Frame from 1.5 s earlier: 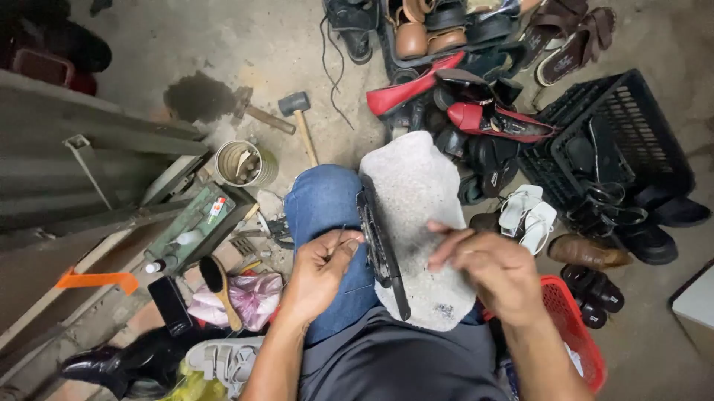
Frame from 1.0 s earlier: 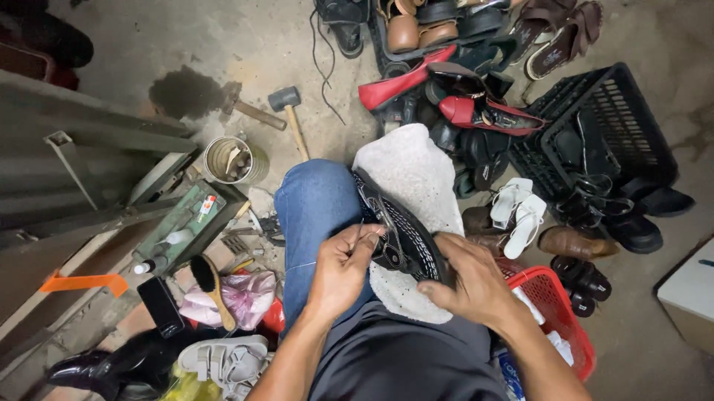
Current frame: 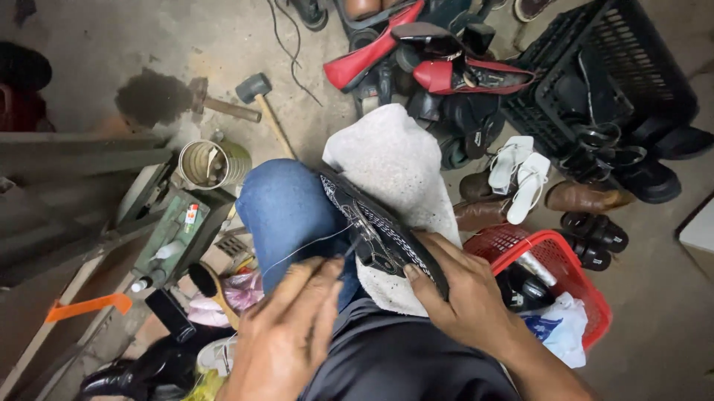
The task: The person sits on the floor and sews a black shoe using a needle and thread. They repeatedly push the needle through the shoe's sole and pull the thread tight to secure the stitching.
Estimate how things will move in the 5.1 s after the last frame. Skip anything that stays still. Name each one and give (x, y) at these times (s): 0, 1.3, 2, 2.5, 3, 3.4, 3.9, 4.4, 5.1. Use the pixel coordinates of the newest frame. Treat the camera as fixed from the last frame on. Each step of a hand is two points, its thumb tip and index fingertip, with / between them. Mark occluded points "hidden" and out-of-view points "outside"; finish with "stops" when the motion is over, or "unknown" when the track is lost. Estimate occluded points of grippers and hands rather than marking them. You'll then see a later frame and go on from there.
black sandal with white stitching: (385, 234) (391, 229) (377, 235) (359, 235) (331, 253) (330, 252) (329, 255) (331, 257) (321, 264)
sewing awl needle: (340, 261) (347, 245) (333, 235) (333, 229) (298, 242) (291, 247) (290, 248) (302, 245) (268, 268)
white thread: (312, 243) (312, 243) (312, 243) (312, 243) (346, 231) (348, 223) (340, 231) (344, 234) (296, 252)
left hand: (336, 293)/(340, 262) (340, 277)/(346, 255) (320, 274)/(341, 248) (316, 250)/(337, 229) (298, 248)/(302, 241) (305, 245)/(308, 240) (305, 247)/(303, 237) (324, 252)/(310, 244) (284, 267)/(259, 296)
right hand: (410, 269)/(406, 237) (428, 251)/(425, 254) (398, 278)/(398, 230) (372, 284)/(376, 235) (416, 251)/(408, 268) (368, 228)/(370, 229) (368, 275)/(361, 266) (352, 243)/(331, 215) (393, 304)/(379, 323)

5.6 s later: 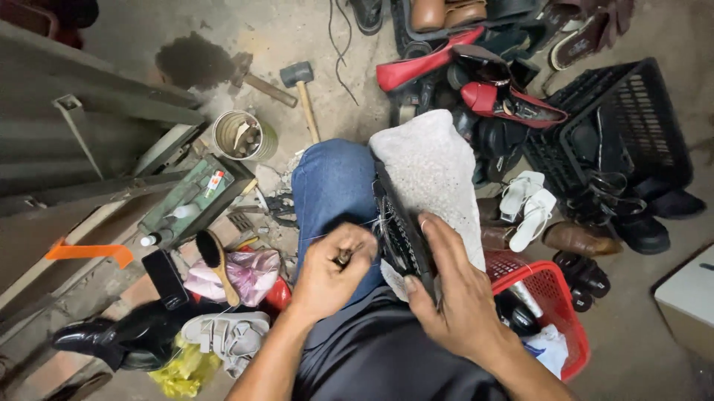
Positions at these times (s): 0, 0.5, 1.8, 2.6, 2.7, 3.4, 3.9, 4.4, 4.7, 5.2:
black sandal with white stitching: (399, 232) (413, 231) (463, 207) (445, 216) (443, 215) (440, 220) (445, 221) (448, 228) (447, 231) (411, 224)
sewing awl needle: (344, 257) (386, 254) (448, 221) (412, 230) (422, 236) (416, 246) (398, 240) (396, 276) (167, 302) (262, 279)
white thread: (363, 225) (353, 228) (394, 215) (346, 232) (349, 235) (428, 238) (435, 239) (432, 288) (328, 270) (342, 240)
left hand: (369, 246)/(373, 249) (396, 260)/(375, 284) (463, 227)/(455, 216) (417, 243)/(408, 220) (413, 250)/(423, 233) (434, 251)/(452, 260) (417, 241)/(429, 239) (428, 287)/(431, 285) (217, 298)/(217, 290) (146, 306)/(135, 296)
right hand: (410, 279)/(424, 219) (438, 278)/(433, 260) (497, 239)/(499, 245) (481, 249)/(462, 252) (481, 247)/(462, 252) (487, 250)/(458, 234) (483, 250)/(476, 247) (415, 384)/(395, 351) (473, 270)/(483, 248) (438, 232)/(424, 202)

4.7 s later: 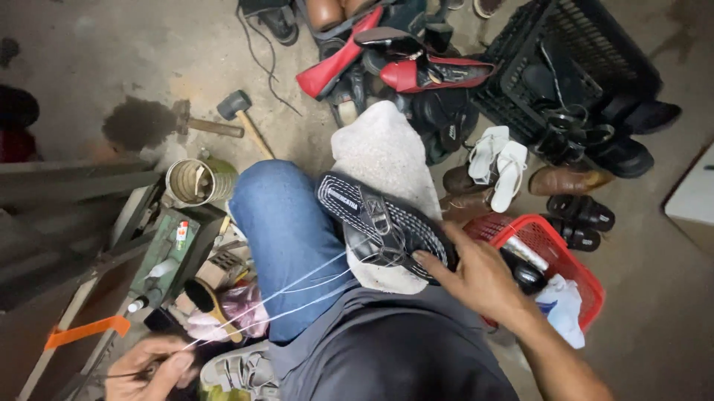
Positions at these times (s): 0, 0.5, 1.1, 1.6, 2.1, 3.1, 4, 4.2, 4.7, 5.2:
black sandal with white stitching: (387, 225) (335, 234) (335, 234) (362, 222) (367, 226) (376, 216) (359, 232) (356, 231) (319, 254) (331, 244)
sewing awl needle: (136, 373) (218, 326) (312, 270) (345, 266) (347, 267) (342, 233) (331, 233) (333, 227) (286, 253) (302, 236)
white thread: (296, 292) (301, 260) (322, 248) (284, 281) (339, 221) (339, 221) (339, 221) (339, 221) (333, 226) (338, 220)
left hand: (187, 354)/(187, 346) (145, 373)/(132, 366) (320, 266)/(331, 245) (352, 262)/(359, 230) (349, 268)/(360, 236) (328, 272)/(339, 229) (320, 261)/(341, 234) (325, 248)/(345, 223) (285, 247)/(292, 248) (307, 235)/(308, 241)
right hand: (420, 257)/(432, 229) (365, 233)/(352, 205) (424, 254)/(422, 278) (392, 286)/(416, 247) (387, 268)/(392, 242) (407, 239)/(401, 242) (375, 279)/(374, 231) (371, 280)/(370, 232) (382, 209)/(382, 193) (354, 221)/(339, 210)

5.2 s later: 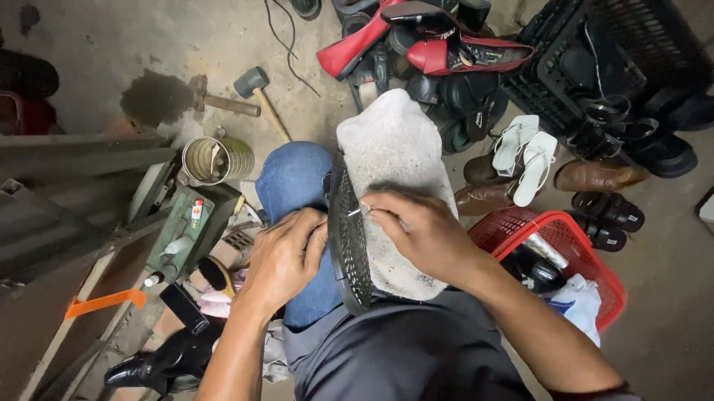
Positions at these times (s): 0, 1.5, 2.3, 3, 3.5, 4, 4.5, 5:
black sandal with white stitching: (348, 234) (352, 227) (368, 221) (374, 219) (376, 222) (366, 226) (385, 213) (390, 203)
sewing awl needle: (319, 224) (289, 256) (353, 268) (347, 248) (200, 338) (202, 324) (387, 274) (348, 238)
white thread: (357, 209) (329, 230) (329, 238) (343, 226) (311, 255) (323, 253) (368, 208) (374, 221)
left hand: (324, 224)/(325, 230) (308, 256)/(292, 262) (366, 280)/(358, 296) (338, 241)/(345, 232) (222, 325)/(228, 322) (213, 317)/(189, 302) (372, 262)/(381, 232) (347, 256)/(353, 232)
right hand: (374, 212)/(359, 200) (421, 247)/(399, 254) (391, 264)/(391, 221) (392, 255)/(391, 233) (382, 287)/(391, 230) (466, 273)/(445, 255) (416, 284)/(440, 268) (415, 227)/(409, 216)

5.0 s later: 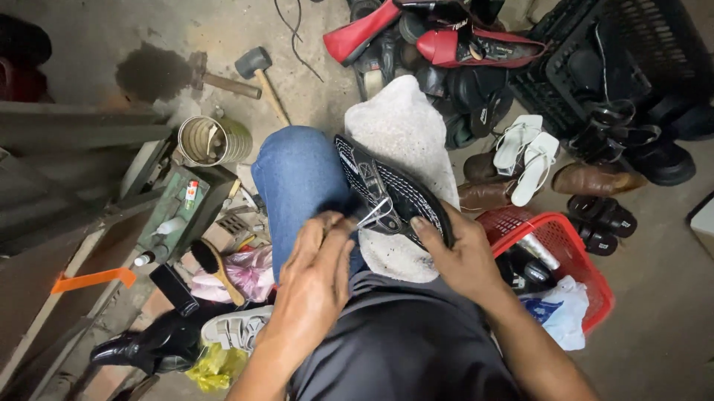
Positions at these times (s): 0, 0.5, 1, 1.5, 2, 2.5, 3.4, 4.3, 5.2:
black sandal with white stitching: (393, 195) (392, 193) (393, 197) (374, 204) (312, 228) (276, 251) (374, 323) (309, 237) (322, 200)
sewing awl needle: (348, 227) (368, 219) (358, 221) (354, 207) (267, 237) (235, 270) (337, 324) (270, 238) (226, 254)
white thread: (376, 212) (381, 204) (377, 210) (366, 216) (323, 210) (266, 274) (388, 322) (321, 234) (282, 213)
left hand: (346, 246)/(354, 222) (356, 242)/(368, 209) (342, 239)/(364, 216) (343, 222)/(374, 208) (281, 230)/(289, 228) (247, 263)/(252, 262) (350, 326)/(335, 336) (278, 240)/(284, 242) (253, 244)/(228, 268)
right hand: (417, 220)/(411, 209) (419, 221)/(414, 214) (415, 231)/(411, 218) (386, 245)/(388, 210) (361, 214)/(354, 191) (307, 318)/(295, 327) (402, 337)/(391, 316) (339, 239)/(314, 205) (347, 201)/(338, 165)

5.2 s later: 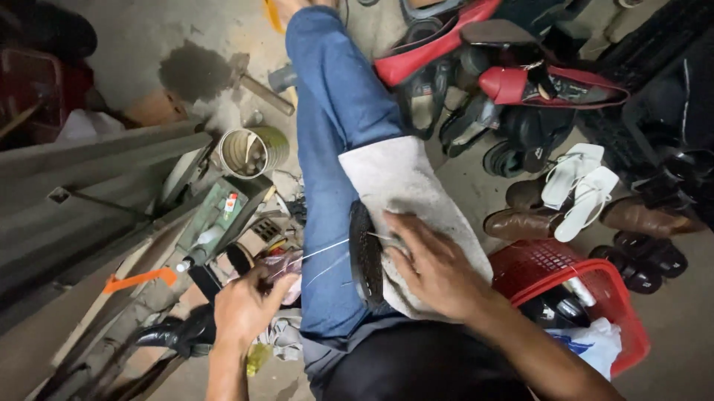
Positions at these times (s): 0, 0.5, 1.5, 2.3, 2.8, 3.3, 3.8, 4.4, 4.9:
black sandal with white stitching: (366, 252) (353, 278) (369, 250) (382, 243) (372, 240) (372, 240) (372, 240) (388, 231) (402, 230)
sewing awl needle: (268, 282) (288, 270) (355, 285) (290, 312) (183, 375) (337, 267) (345, 267) (363, 273) (358, 281)
white thread: (324, 251) (324, 266) (333, 264) (344, 263) (336, 260) (355, 241) (359, 251) (311, 286) (306, 292)
left hand: (294, 276)/(268, 293) (302, 259)/(298, 286) (363, 283)/(353, 303) (309, 316)/(306, 323) (193, 366)/(194, 382) (349, 265)/(352, 254) (358, 260)/(368, 248) (372, 265)/(383, 245) (376, 272)/(386, 255)
right hand: (391, 254)/(385, 216) (456, 308)/(444, 309) (373, 277)/(377, 244) (393, 268)/(404, 269) (537, 192)/(534, 203) (404, 230)/(400, 231) (517, 221)/(524, 245) (415, 290)/(443, 295) (421, 268)/(430, 273)

